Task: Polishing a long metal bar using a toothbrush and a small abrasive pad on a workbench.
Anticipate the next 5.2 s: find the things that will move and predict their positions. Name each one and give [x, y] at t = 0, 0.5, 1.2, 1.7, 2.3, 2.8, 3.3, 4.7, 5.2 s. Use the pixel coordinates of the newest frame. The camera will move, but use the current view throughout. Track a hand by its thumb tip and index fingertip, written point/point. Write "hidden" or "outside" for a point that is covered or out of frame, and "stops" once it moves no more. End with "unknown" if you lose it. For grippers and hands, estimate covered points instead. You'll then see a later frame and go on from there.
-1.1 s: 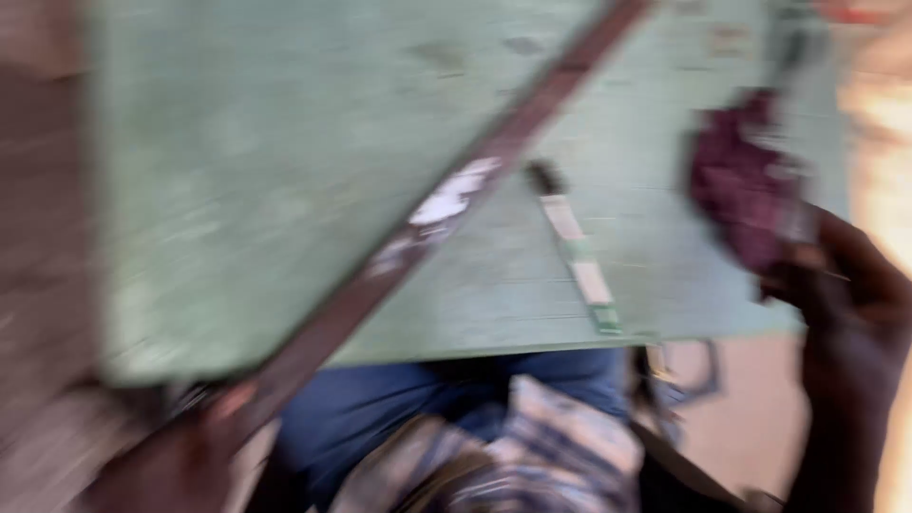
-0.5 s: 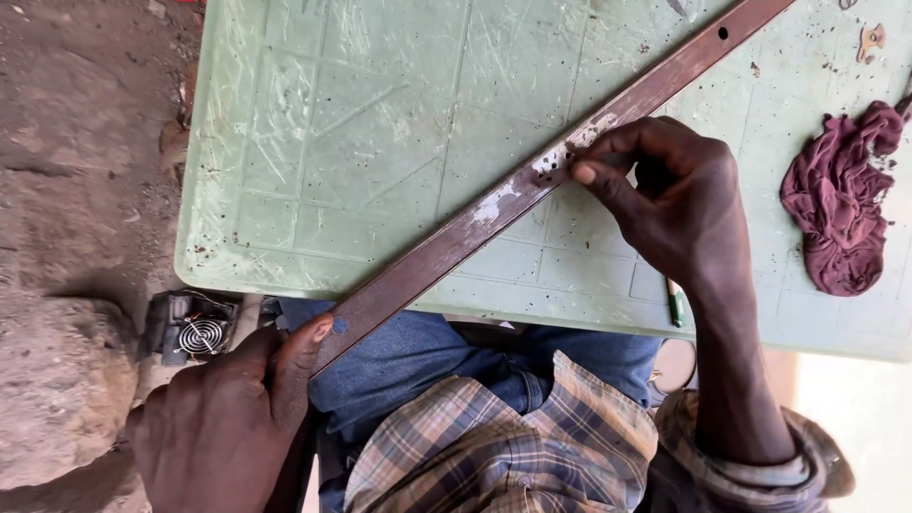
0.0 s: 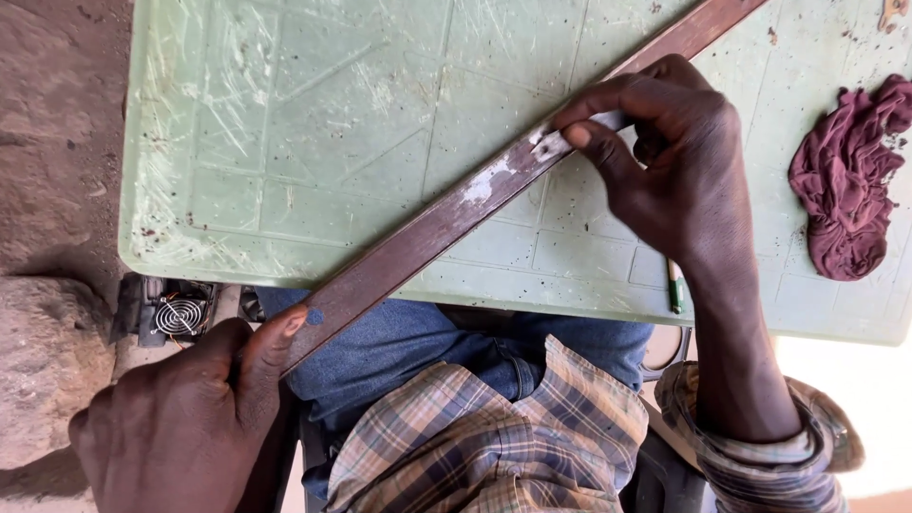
long brown metal bar: [539, 150] [538, 153] [533, 152] [530, 154] [514, 153] [502, 147] [503, 152] hidden hidden
small flat metal scraper blade: [591, 128] [577, 138] [499, 210] hidden hidden [715, 30] hidden outside outside
left hand: [291, 316]/[235, 358] [289, 316]/[233, 363] [292, 317]/[238, 337] [287, 320]/[234, 360] [268, 309]/[225, 355] [253, 315]/[247, 319] [273, 302]/[253, 292] unknown
right hand: [552, 131]/[557, 124] [548, 129]/[550, 131] [507, 176]/[499, 191] [509, 159]/[496, 153] [513, 225]/[462, 192] [716, 24]/[709, 18] [668, 127]/[626, 52] outside outside/[905, 14]

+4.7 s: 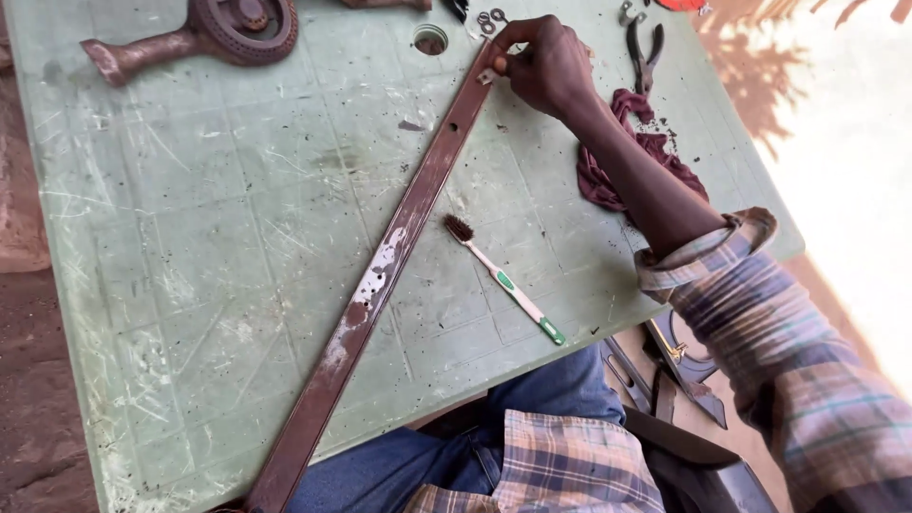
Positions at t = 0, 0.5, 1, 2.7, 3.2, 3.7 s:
green and white toothbrush: [502, 279] [502, 279] [509, 284] [561, 92] [551, 91] [515, 147]
small flat metal scraper blade: [496, 71] [547, 99] [578, 165] [578, 165] [578, 165] hidden
right hand: [494, 67]/[490, 71] [543, 96]/[542, 102] [519, 298]/[533, 286] [563, 126]/[549, 119] [552, 103]/[533, 87] [530, 165]/[502, 139]

